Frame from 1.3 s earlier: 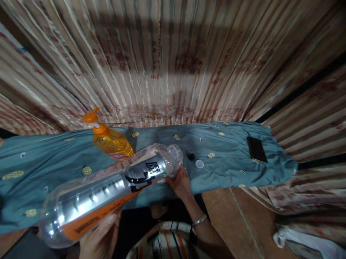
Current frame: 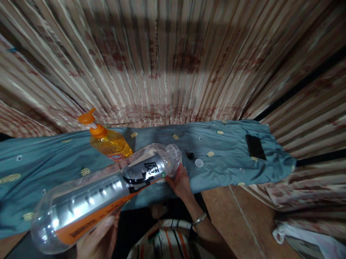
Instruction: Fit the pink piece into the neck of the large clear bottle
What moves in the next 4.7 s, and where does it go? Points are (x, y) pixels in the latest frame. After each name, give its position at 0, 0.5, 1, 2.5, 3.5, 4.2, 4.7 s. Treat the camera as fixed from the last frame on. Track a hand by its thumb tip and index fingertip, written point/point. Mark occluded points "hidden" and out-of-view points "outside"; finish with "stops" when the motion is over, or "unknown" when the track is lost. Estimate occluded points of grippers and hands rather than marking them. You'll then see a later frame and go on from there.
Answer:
left hand: (116, 214)/(102, 202) (118, 212)/(103, 203) (116, 210)/(105, 205) (115, 211)/(102, 207) (116, 214)/(103, 206) (114, 213)/(105, 207) (120, 217)/(106, 210)

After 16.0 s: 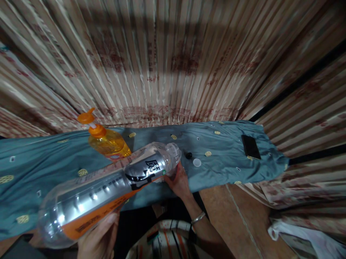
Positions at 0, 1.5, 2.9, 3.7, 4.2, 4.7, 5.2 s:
left hand: (114, 209)/(103, 203) (114, 209)/(104, 202) (116, 213)/(102, 206) (116, 212)/(108, 212) (114, 212)/(105, 208) stops

